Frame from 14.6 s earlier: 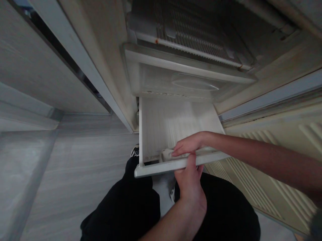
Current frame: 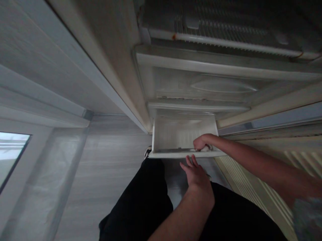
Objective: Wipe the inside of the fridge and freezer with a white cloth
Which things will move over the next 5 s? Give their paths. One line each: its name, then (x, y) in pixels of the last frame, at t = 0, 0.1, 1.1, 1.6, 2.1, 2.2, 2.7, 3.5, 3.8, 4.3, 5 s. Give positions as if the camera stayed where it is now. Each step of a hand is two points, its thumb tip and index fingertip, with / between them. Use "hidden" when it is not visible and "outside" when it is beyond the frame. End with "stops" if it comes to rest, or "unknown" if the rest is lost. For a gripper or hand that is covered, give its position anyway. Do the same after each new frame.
white cloth: (204, 148) (184, 150) (179, 155) (177, 158) (179, 147) (183, 144) (179, 134) hidden hidden hidden hidden
small translucent freezer drawer: (186, 136) (186, 136) (186, 136) (186, 131) (187, 127) (188, 126) (184, 123) stops
left hand: (202, 175)/(199, 165) (201, 174)/(199, 165) (216, 206)/(214, 190) unknown
right hand: (200, 151)/(202, 153) (189, 152)/(189, 154) unknown

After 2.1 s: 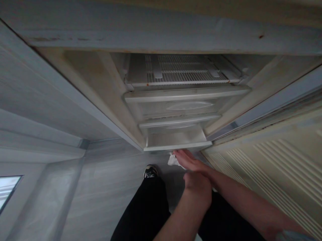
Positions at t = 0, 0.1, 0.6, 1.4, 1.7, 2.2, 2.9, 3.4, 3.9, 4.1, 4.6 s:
white cloth: (174, 159) (177, 156) (173, 147) hidden hidden hidden outside hidden hidden hidden hidden
left hand: (205, 192)/(203, 187) (203, 192)/(201, 188) (209, 191)/(207, 188) outside unknown
right hand: (175, 153)/(175, 159) (177, 152)/(177, 156) (173, 142)/(170, 143) unknown

